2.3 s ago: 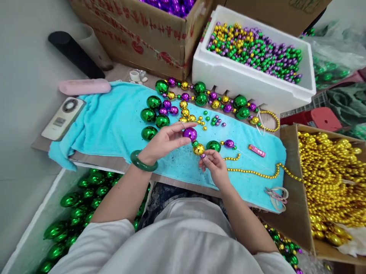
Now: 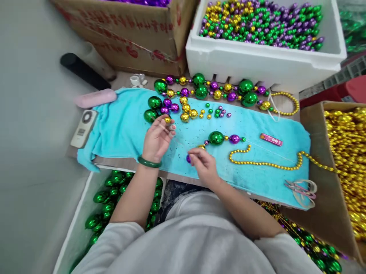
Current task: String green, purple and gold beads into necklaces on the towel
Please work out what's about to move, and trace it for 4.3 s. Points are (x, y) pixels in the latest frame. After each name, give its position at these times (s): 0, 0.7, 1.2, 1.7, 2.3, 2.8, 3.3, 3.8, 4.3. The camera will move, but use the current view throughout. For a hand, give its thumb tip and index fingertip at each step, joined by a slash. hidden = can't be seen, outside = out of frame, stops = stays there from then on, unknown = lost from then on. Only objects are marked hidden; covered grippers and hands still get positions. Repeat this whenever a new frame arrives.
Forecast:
partly strung bead necklace: (216, 139) (213, 137) (215, 138) (218, 138) (219, 140) (220, 137) (241, 130) (238, 130) (238, 130)
long beading needle: (178, 139) (184, 135) (186, 137) (160, 113) (152, 101) (138, 95) (167, 89) (165, 93) (165, 95)
medium purple bead: (189, 158) (196, 160) (196, 160) (196, 160) (190, 140) (188, 135) (205, 128) stops
small gold bead: (168, 120) (163, 115) (168, 118) (192, 140) (181, 137) (178, 132) (197, 129) stops
left hand: (166, 118)/(167, 116) (160, 114)/(165, 113) (165, 116)/(169, 116) (191, 136)/(193, 136) (167, 115)/(169, 118) (152, 109)/(157, 112) (178, 110)/(179, 112) stops
right hand: (191, 154)/(187, 154) (201, 155)/(200, 156) (201, 154)/(201, 156) (192, 146)/(193, 143) (248, 141)/(242, 136) (251, 135)/(249, 135) (279, 131)/(278, 132) (275, 134)/(272, 134) (262, 131)/(258, 124)

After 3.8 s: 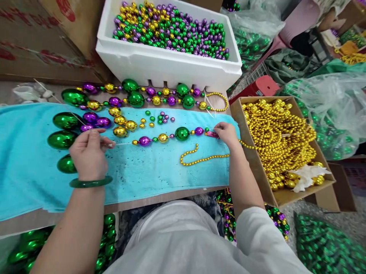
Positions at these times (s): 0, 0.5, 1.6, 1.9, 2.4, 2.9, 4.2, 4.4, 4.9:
long beading needle: (69, 110) (70, 112) (66, 118) (60, 112) (68, 111) (125, 145) (119, 146) (120, 146) (123, 145)
medium purple bead: (145, 142) (144, 141) (142, 141) (142, 141) (146, 138) hidden (152, 146) stops
small gold bead: (135, 142) (134, 143) (133, 143) (132, 143) (136, 140) hidden (144, 156) stops
large green bead: (88, 142) (88, 142) (88, 142) (88, 142) (88, 142) (88, 142) (69, 127) (71, 127) (80, 129)
left hand: (96, 131)/(104, 130) (98, 129)/(106, 129) (92, 127)/(103, 129) (93, 127)/(103, 129) (99, 127)/(110, 129) (122, 138)/(135, 141) (52, 124)/(64, 124) (54, 125)/(61, 123) (86, 131)/(54, 119)
right hand: (216, 129)/(214, 130) (204, 130)/(200, 124) (179, 139)/(177, 124) (163, 142)/(159, 130) (165, 137)/(163, 131) (130, 149)/(133, 147) (146, 160)/(149, 161) stops

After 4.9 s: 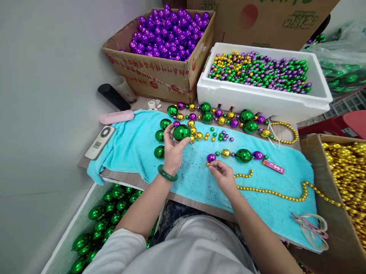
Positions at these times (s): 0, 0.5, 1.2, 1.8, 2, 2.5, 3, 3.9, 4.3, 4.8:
long beading needle: (196, 150) (201, 151) (206, 154) (206, 154) (205, 154) (211, 146) (202, 147) (209, 141) (207, 150) (206, 149)
large green bead: (182, 133) (190, 137) (199, 145) (197, 143) (198, 144) (214, 154) (209, 157) (213, 154) (210, 158) (210, 157)
left hand: (189, 136)/(175, 124) (199, 144)/(185, 128) (204, 157)/(198, 133) (201, 153)/(194, 133) (204, 155)/(196, 134) (204, 151)/(203, 138) (178, 134)/(178, 132) (193, 135)/(194, 133) (220, 130)/(220, 131) (227, 133)/(226, 133)
right hand: (209, 166)/(209, 168) (212, 166)/(212, 167) (215, 163)/(214, 165) (214, 164)/(214, 166) (213, 164)/(213, 167) (216, 161)/(217, 164) (214, 164)/(216, 166) (217, 163)/(218, 165) (216, 165)/(217, 168) (216, 165)/(217, 168)

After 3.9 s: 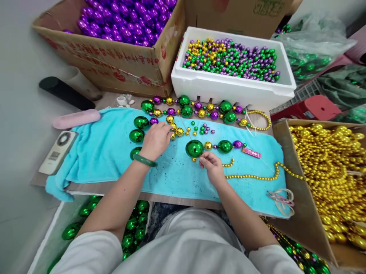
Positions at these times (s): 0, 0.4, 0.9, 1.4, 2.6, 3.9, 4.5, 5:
long beading needle: (189, 136) (187, 146) (187, 144) (188, 142) (184, 139) (173, 143) (173, 142) (175, 145)
large green bead: (194, 148) (192, 153) (191, 152) (193, 151) (189, 151) (184, 156) stops
small purple bead: hidden hidden hidden (179, 113) (186, 141) (177, 148) (176, 145) (179, 147)
medium gold bead: hidden hidden hidden hidden hidden (155, 126) (159, 133) (158, 135)
left hand: (172, 131)/(173, 128) (200, 123)/(200, 124) (208, 125)/(207, 126) (180, 114)/(183, 112) (170, 136)/(172, 130) (154, 127)/(153, 121) (159, 133)/(155, 122) (160, 141)/(153, 120)
right hand: (199, 158)/(201, 159) (197, 160)/(199, 162) (197, 160)/(199, 162) (198, 161)/(199, 162) (194, 160)/(196, 161) (192, 164)/(193, 166) (191, 162)/(192, 164) (192, 161)/(194, 163)

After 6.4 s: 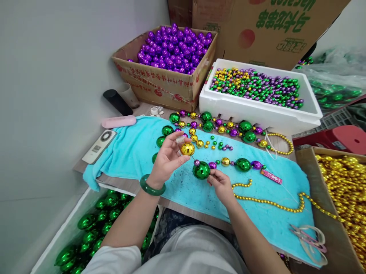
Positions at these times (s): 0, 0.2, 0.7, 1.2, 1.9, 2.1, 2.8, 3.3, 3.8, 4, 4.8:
left hand: (189, 157)/(183, 133) (189, 156)/(183, 134) (190, 155)/(185, 136) (190, 157)/(186, 142) (188, 157)/(185, 143) (189, 155)/(187, 142) (189, 156)/(187, 142) (189, 160)/(187, 145) (189, 160)/(187, 145) (189, 158)/(187, 144) (186, 159)/(182, 144)

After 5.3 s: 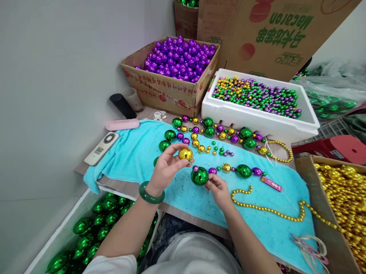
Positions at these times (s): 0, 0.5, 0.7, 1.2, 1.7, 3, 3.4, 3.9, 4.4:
partly strung bead necklace: (244, 171) (244, 171) (243, 171) (243, 172) (244, 171) (244, 173) (244, 172) (243, 173) (241, 178)
long beading needle: (192, 164) (192, 165) (192, 166) (193, 165) (190, 165) (190, 158) (192, 158) (196, 152) (189, 125)
medium gold bead: (185, 155) (186, 156) (184, 155) (186, 156) (183, 155) (174, 139) (185, 148) (195, 167) (196, 164)
left hand: (189, 161)/(187, 148) (191, 162)/(187, 149) (189, 160)/(185, 148) (190, 162)/(187, 149) (187, 159)/(185, 148) (175, 140)/(175, 130) (188, 153)/(187, 140) (198, 150)/(202, 152) (198, 136)/(202, 135)
right hand: (204, 181)/(206, 183) (203, 181)/(205, 184) (203, 181)/(205, 184) (204, 181)/(206, 184) (203, 182)/(205, 185) (198, 168)/(198, 171) (200, 169)/(199, 170) (198, 165)/(198, 159) (198, 156)/(198, 157)

